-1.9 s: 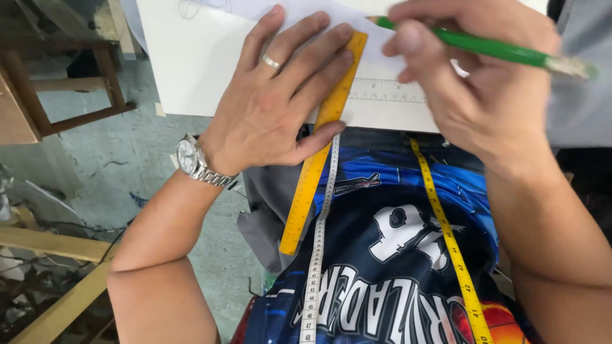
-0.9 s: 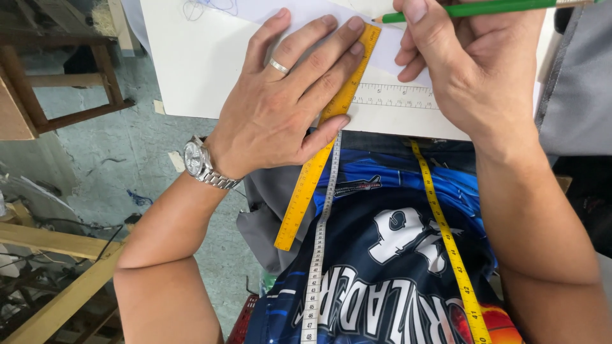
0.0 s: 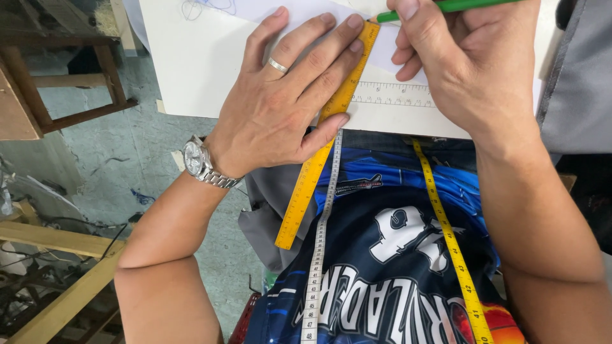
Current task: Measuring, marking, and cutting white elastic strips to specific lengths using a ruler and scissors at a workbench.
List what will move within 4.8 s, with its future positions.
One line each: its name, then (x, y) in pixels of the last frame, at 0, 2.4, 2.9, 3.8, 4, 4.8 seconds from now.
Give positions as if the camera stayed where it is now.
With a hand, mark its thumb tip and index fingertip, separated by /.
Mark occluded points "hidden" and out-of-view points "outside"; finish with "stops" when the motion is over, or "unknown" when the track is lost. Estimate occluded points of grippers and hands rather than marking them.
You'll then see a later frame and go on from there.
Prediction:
yellow ruler: (330, 124) hidden hidden outside stops
metal scissors: hidden hidden hidden outside (513, 227) (459, 194)
short white elastic strip: (384, 48) (417, 97) (381, 111) (389, 132) (405, 164) (418, 128)
left hand: (350, 113)/(361, 42) (451, 159)/(444, 126) (406, 170)/(398, 144) (423, 195)/(411, 164) (438, 214)/(434, 184) (446, 171)/(451, 152)

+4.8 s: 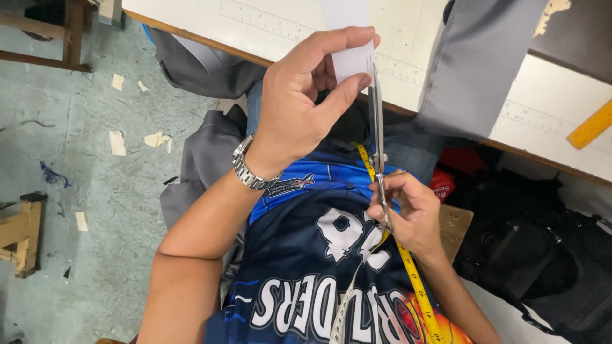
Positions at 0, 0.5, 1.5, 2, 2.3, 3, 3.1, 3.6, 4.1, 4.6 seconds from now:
metal scissors: (379, 158) (380, 155) (385, 162) (384, 164) (385, 171) (387, 161) (387, 161) (391, 163) (394, 167) (396, 172)
short white elastic strip: (346, 17) (354, 14) (366, 51) (364, 57) (362, 59) (380, 34) (377, 56) (383, 63) (389, 74) (394, 81)
left hand: (365, 77)/(367, 42) (369, 76)/(373, 38) (381, 92)/(369, 28) (375, 100)/(365, 32) (374, 104)/(364, 34) (391, 120)/(390, 50) (389, 105)/(389, 36) (385, 103)/(388, 35) (388, 115)/(397, 50) (392, 131)/(402, 59)
right hand: (367, 208)/(376, 193) (366, 206)/(376, 190) (374, 210)/(381, 197) (376, 216)/(379, 199) (390, 226)/(384, 206) (372, 211)/(379, 196) (373, 213)/(379, 198) (375, 212)/(382, 199) (378, 211)/(383, 196) (381, 209)/(384, 197)

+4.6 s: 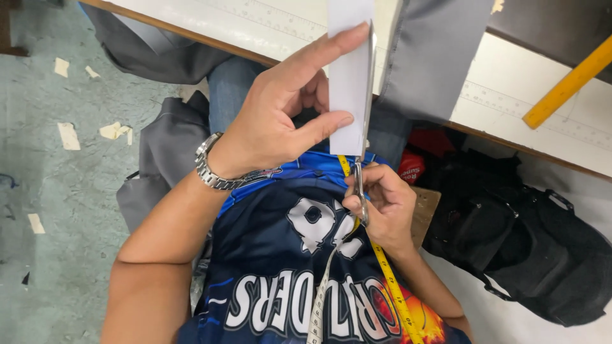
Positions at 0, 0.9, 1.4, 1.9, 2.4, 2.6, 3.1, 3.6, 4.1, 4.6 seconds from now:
metal scissors: (361, 159) (361, 189) (371, 153) stops
short white elastic strip: (350, 62) (345, 57) (353, 68) (356, 71) (357, 87) (358, 94) (363, 100) (359, 105) (365, 99) (362, 99)
left hand: (352, 116)/(357, 37) (341, 84)/(348, 12) (349, 107)/(359, 27) (352, 124)/(365, 43) (353, 139)/(366, 58) (355, 142)/(372, 60) (359, 81)/outside (357, 94)/outside (360, 117)/(379, 27) (358, 122)/(373, 33)

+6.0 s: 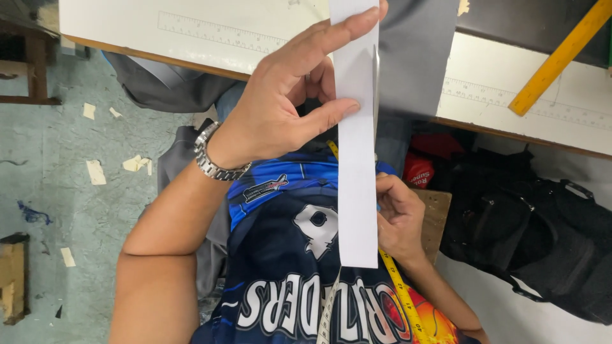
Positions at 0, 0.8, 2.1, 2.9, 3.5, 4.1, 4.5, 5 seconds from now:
metal scissors: (376, 153) (378, 157) (381, 153) (386, 151) (379, 149) (564, 25) (562, 40) (562, 40)
short white elastic strip: (357, 129) (361, 119) (363, 129) (369, 145) (359, 158) (344, 107) (388, 145) (404, 184)
left hand: (358, 101)/(368, 17) (364, 143)/(372, 55) (361, 92)/(374, 17) (366, 117)/(381, 38) (359, 136)/(375, 61) (338, 88)/(323, 23) (378, 105)/(379, 66) (413, 180)/(396, 143)
right hand: (361, 211)/(363, 194) (364, 211)/(365, 193) (361, 208)/(365, 191) (367, 202)/(370, 192) (363, 203)/(367, 187) (533, 58)/(570, 59) (418, 122)/(424, 94) (395, 186)/(393, 193)

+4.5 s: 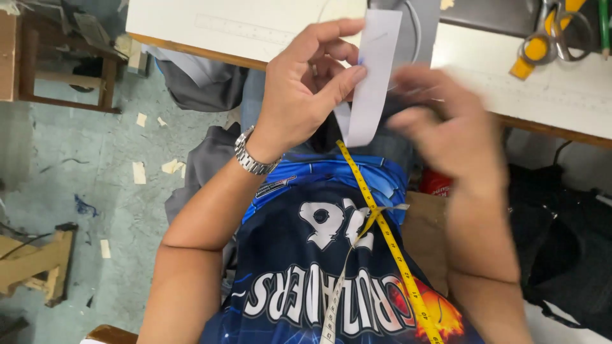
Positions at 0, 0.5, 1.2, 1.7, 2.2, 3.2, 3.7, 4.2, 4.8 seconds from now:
short white elastic strip: (368, 105) (402, 159) (521, 166) (384, 171) (390, 180) (523, 112) (423, 185) (421, 177) (396, 115)
thin white elastic offcut: (417, 29) (417, 29) (310, 128) hidden hidden hidden hidden hidden hidden
gray fabric band: (413, 40) (413, 40) (413, 40) (413, 40) (413, 40) outside hidden hidden outside
long curled white elastic strip: hidden hidden hidden hidden hidden (423, 38) (423, 38) (423, 38) (415, 53)
left hand: (359, 70)/(356, 34) (395, 144)/(382, 112) (248, 121)/(262, 114) unknown
right hand: (409, 102)/(414, 78) (386, 160)/(387, 169) (499, 182)/(496, 175) (375, 190)/(382, 193) (384, 186)/(394, 197) (426, 99)/(454, 106) (349, 155)/(353, 144) (355, 154)/(358, 145) outside

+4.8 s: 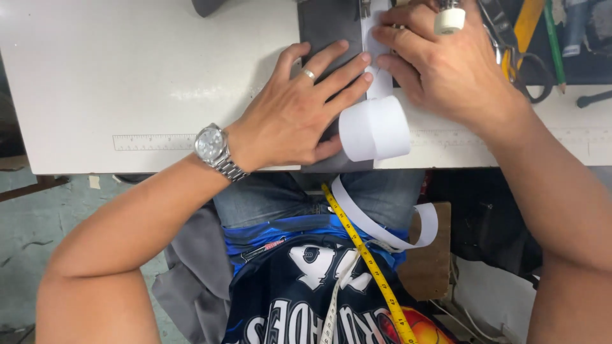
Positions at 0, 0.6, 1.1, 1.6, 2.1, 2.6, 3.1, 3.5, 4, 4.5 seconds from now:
gray fabric band: (332, 38) (331, 36) (331, 30) (331, 22) (327, 17) (336, 50) (351, 109) (341, 117) (339, 111) (342, 126)
long curled white elastic strip: (375, 124) (373, 140) (380, 111) (376, 107) (373, 101) (376, 99) (429, 142) (383, 142) (382, 126) (375, 145)
left hand: (346, 133)/(367, 75) (345, 160)/(364, 85) (352, 138)/(363, 66) (349, 134)/(362, 62) (344, 125)/(361, 51) (349, 135)/(364, 60) (344, 140)/(358, 91) (345, 148)/(362, 84) (344, 138)/(365, 67) (347, 160)/(358, 84)
right hand: (382, 54)/(379, 29) (358, 38)/(382, 18) (390, 27)/(386, 19) (389, 39)/(374, 21) (397, 41)/(375, 18) (386, 139)/(404, 75) (400, 166)/(401, 151) (371, 164)/(368, 162) (375, 170)/(373, 151) (373, 162)/(370, 165)

